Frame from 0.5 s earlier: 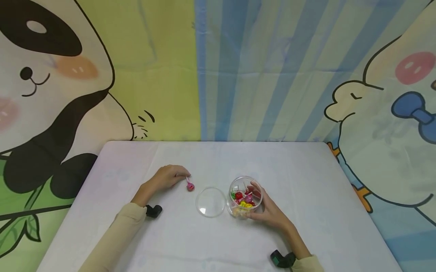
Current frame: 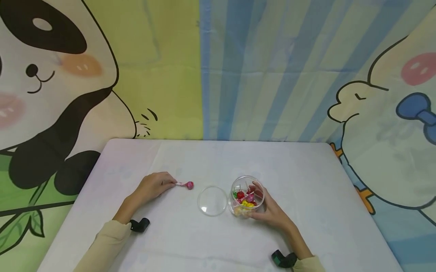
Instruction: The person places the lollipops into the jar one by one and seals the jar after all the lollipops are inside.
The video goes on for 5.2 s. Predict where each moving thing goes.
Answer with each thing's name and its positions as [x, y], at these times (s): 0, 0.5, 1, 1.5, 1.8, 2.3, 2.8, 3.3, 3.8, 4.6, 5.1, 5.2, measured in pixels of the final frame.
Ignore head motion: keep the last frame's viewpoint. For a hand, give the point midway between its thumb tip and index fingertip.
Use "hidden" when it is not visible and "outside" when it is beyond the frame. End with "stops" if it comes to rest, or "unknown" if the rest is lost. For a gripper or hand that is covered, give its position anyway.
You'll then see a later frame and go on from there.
pink lollipop: [190, 185] [192, 189] [226, 188] [250, 194] stops
clear round jar lid: [213, 201] [213, 201] [213, 201] [213, 201] [213, 201] [213, 201] [213, 201] [212, 198] [216, 191] [196, 181] [198, 179] [199, 177]
left hand: [173, 186] [181, 183] [227, 176] [249, 187] [247, 189] [208, 190] [198, 201] [205, 196] [217, 190] [195, 180] [197, 175] [197, 173]

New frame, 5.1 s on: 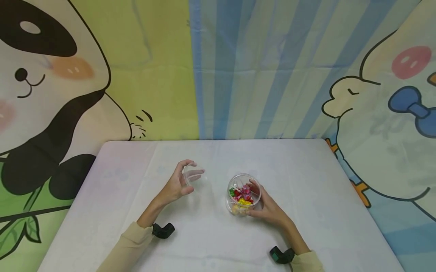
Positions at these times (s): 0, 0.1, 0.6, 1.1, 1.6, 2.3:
clear round jar lid: [195, 178] [195, 177] [201, 177] [229, 183] [248, 190] [245, 190]
left hand: [193, 175] [193, 173] [208, 177] [233, 185] [251, 194] [247, 194]

